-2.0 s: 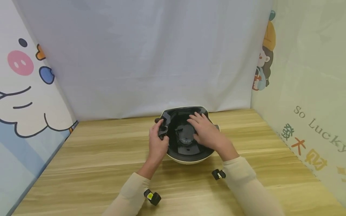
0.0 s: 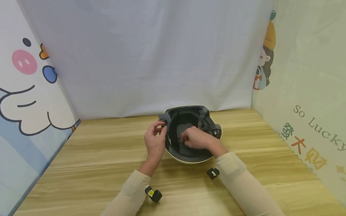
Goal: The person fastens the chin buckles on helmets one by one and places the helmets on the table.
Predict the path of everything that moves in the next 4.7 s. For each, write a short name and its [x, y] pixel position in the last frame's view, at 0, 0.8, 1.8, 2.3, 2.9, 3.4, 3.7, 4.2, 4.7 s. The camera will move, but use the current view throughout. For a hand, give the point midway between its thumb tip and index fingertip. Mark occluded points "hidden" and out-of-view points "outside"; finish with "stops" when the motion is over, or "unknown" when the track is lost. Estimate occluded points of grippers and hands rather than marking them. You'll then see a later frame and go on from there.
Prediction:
right hand: [181, 140] [180, 130] [182, 121] stops

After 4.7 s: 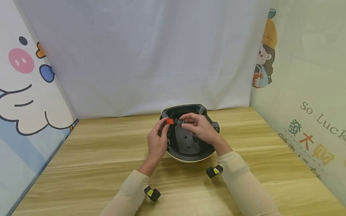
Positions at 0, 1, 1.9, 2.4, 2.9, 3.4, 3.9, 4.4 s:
left hand: [167, 120] [170, 121] [170, 123] stops
right hand: [179, 122] [178, 123] [179, 123] [177, 124] [176, 125] [176, 124] [183, 117] [188, 113]

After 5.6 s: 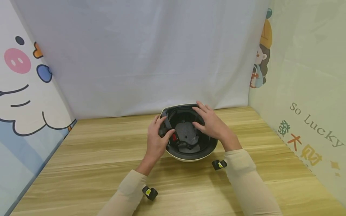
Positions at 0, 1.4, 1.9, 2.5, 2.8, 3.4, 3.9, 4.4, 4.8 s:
cream helmet with black lining and chin strap: [188, 133] [187, 133] [184, 132] [184, 132] [183, 132] stops
left hand: [169, 122] [163, 122] [159, 119] [160, 119] [158, 118] [156, 117] stops
right hand: [190, 115] [194, 116] [193, 119] [193, 123] [193, 124] unknown

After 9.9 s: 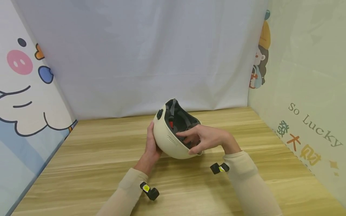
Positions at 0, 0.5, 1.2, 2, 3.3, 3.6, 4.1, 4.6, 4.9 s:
right hand: [180, 142] [181, 140] [181, 135] [182, 132] [183, 120] [184, 119] [181, 117] [183, 114] [184, 114]

